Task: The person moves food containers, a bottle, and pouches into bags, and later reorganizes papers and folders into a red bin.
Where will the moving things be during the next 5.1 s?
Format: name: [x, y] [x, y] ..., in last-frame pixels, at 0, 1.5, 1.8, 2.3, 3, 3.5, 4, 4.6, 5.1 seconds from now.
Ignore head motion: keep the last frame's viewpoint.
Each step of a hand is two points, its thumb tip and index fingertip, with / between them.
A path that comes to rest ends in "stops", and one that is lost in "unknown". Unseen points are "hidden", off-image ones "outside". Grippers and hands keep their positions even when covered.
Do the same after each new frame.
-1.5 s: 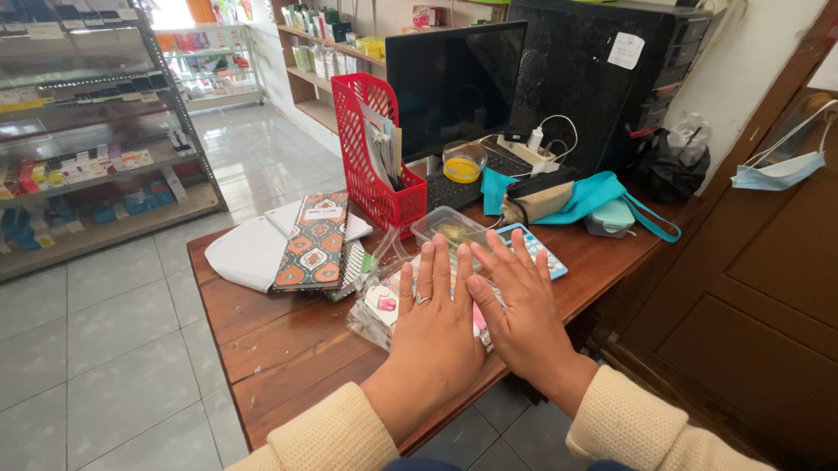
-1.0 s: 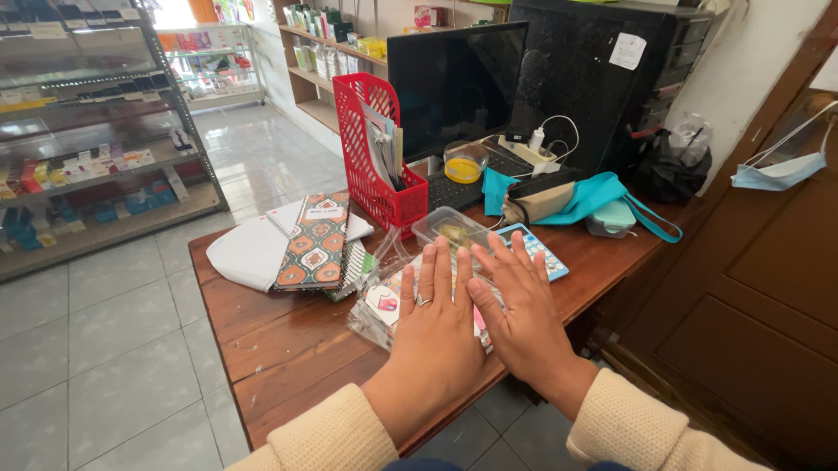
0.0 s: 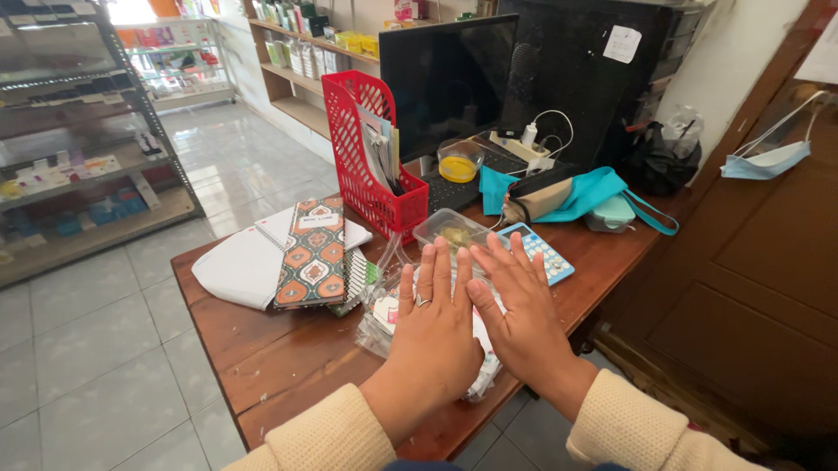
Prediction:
clear plastic food container: [453, 233] [469, 255] [467, 257] [520, 237] [787, 381] outside hidden hidden hidden
left hand: [467, 335]/[458, 252] [433, 237]/[427, 244] [437, 257]/[434, 251] [483, 229]/[465, 227] [708, 310]/[672, 300] outside unknown
right hand: [474, 288]/[475, 251] [514, 259]/[510, 273] [506, 262]/[511, 271] [574, 240]/[570, 248] outside unknown

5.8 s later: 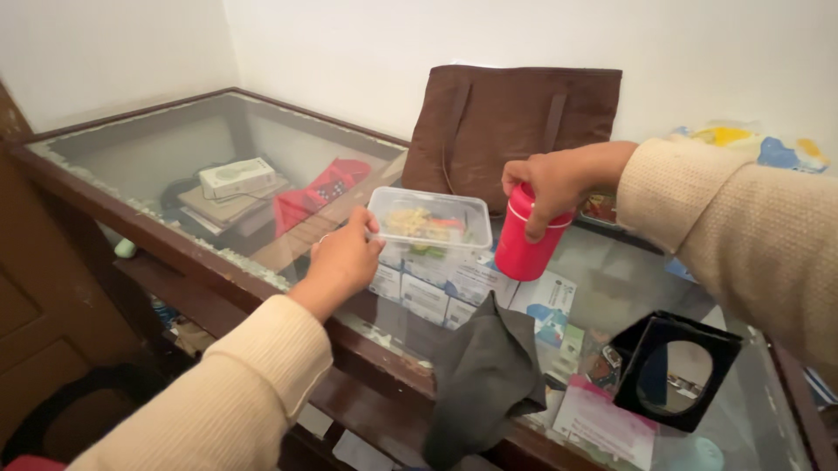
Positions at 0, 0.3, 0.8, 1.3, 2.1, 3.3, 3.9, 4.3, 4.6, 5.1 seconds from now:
red lidded tumbler: [530, 235] [532, 229] [547, 281] hidden hidden hidden hidden hidden hidden hidden
left hand: [382, 241]/[370, 230] [371, 248]/[373, 211] [130, 443]/[48, 391] unknown
right hand: [537, 240]/[516, 195] [513, 228]/[506, 174] [316, 267]/[248, 162] unknown

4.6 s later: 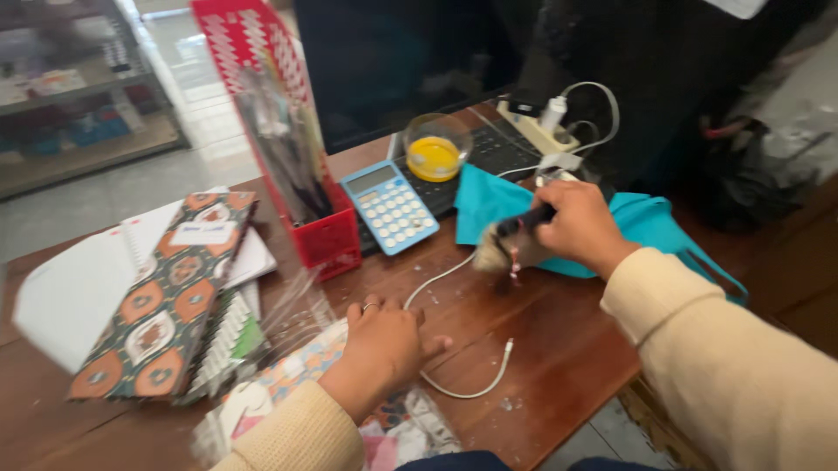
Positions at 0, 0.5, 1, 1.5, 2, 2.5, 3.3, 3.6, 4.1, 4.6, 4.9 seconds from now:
beige and black zip pouch: [524, 241] [571, 325] [571, 325] [571, 325] [571, 325] [582, 364] outside [721, 367] [696, 309] [641, 295] [659, 324]
turquoise tote bag: [628, 229] [628, 229] [559, 227] [559, 216] [535, 240] [562, 268] [588, 263] [555, 266] [569, 197] [566, 283] [559, 259]
clear plastic pouch with floral contents and notes: [321, 399] [399, 429] stops
left hand: [447, 347]/[417, 327] [516, 308]/[469, 262] [528, 259]/[497, 235] [496, 184]/[501, 174] [449, 247]/[433, 203] [565, 184]/[563, 141] [635, 168]/[611, 171] [686, 254]/[658, 240] [593, 255]/[603, 224] [565, 197]/[564, 173] [657, 268]/[659, 241]
right hand: [536, 220]/[535, 209] [561, 280]/[564, 255] [590, 226]/[594, 217] [568, 296]/[579, 243] [644, 284]/[619, 267] [581, 373]/[578, 310] outside [709, 331]/[692, 319] [725, 259]/[680, 261] [681, 247]/[620, 253] [641, 251]/[607, 247]

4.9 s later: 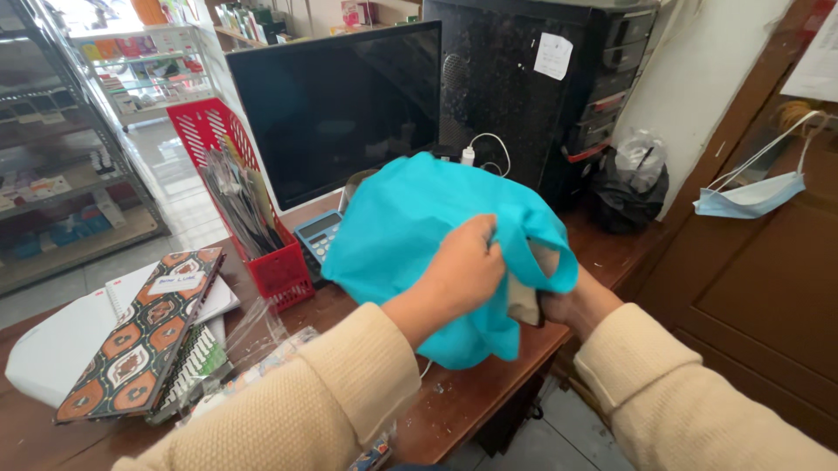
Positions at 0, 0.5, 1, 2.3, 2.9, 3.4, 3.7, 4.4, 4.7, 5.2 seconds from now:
beige and black zip pouch: [530, 288] [468, 299] hidden hidden hidden hidden hidden hidden hidden hidden
turquoise tote bag: [432, 242] [460, 279] [465, 292] [449, 317] stops
small container with mint lid: [544, 250] [544, 250] [544, 250] [531, 262] [430, 349] outside hidden hidden hidden hidden
left hand: [505, 241]/[511, 226] [410, 322]/[433, 272] [512, 355]/[489, 318] [474, 444]/[459, 368] [418, 374]/[404, 348] outside unknown
right hand: [506, 236]/[490, 241] [475, 254]/[462, 260] [449, 268]/[439, 271] [516, 291]/[548, 250] [407, 439]/[458, 343] outside unknown

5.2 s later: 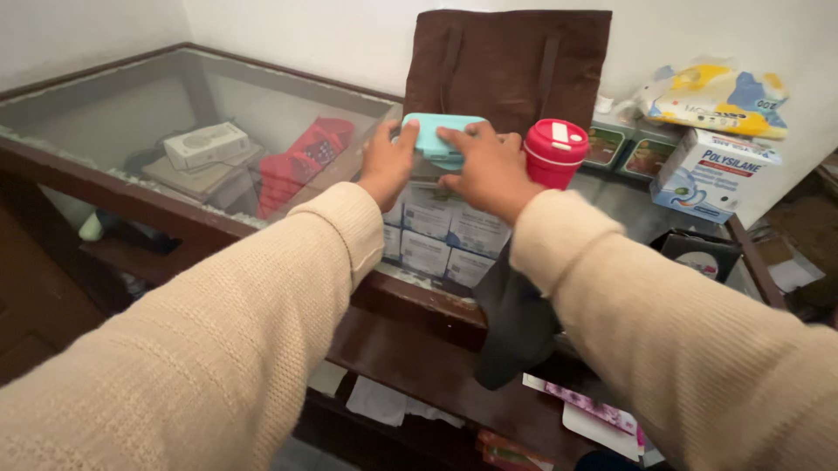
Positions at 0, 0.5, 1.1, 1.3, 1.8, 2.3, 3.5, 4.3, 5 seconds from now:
clear plastic food container: [429, 177] [461, 177] [451, 187] [455, 188] [467, 213] hidden hidden hidden hidden
dark gray cloth: [513, 321] [509, 310] [520, 269] [520, 269] [520, 269] hidden hidden hidden hidden
black framed oval mirror: [695, 259] [695, 259] [695, 259] [662, 259] [683, 279] hidden hidden hidden hidden
left hand: [415, 122]/[397, 120] [420, 146]/[419, 163] [462, 211]/[415, 185] [447, 212]/[397, 179] [350, 412]/[275, 360] unknown
right hand: [443, 187]/[440, 133] [512, 291]/[487, 264] [636, 224]/[642, 175] [635, 244]/[647, 212] [518, 237]/[536, 185] outside unknown

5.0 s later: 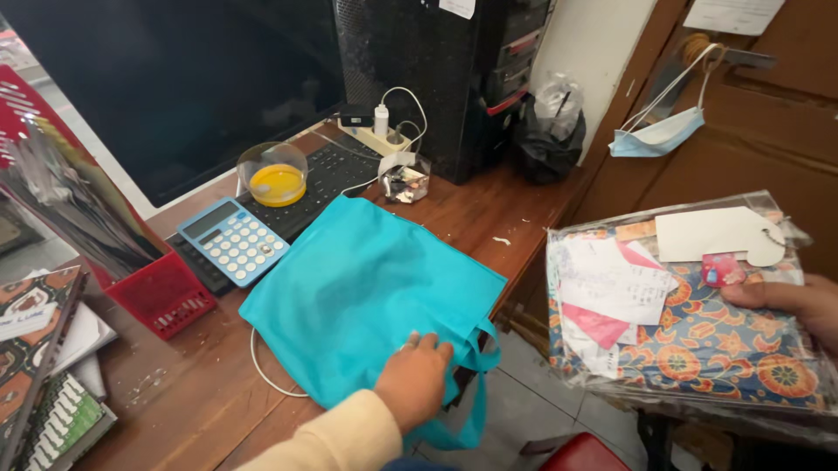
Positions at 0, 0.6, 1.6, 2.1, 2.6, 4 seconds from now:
turquoise tote bag: [371, 298] [387, 287] [363, 326] [352, 321] [328, 305] [286, 300]
clear plastic pouch with floral contents and notes: [678, 307] [615, 351] [649, 367] [648, 425] outside [389, 332]
left hand: [441, 390]/[447, 345] [415, 218]/[389, 221] outside [374, 429]/[345, 408] [331, 366]/[367, 301] [301, 334]/[319, 259]
right hand: [722, 295]/[720, 306] [652, 318]/[617, 292] [710, 335]/[676, 352] [726, 383]/[686, 402] [591, 420]/[562, 422] [432, 297]/[434, 278]

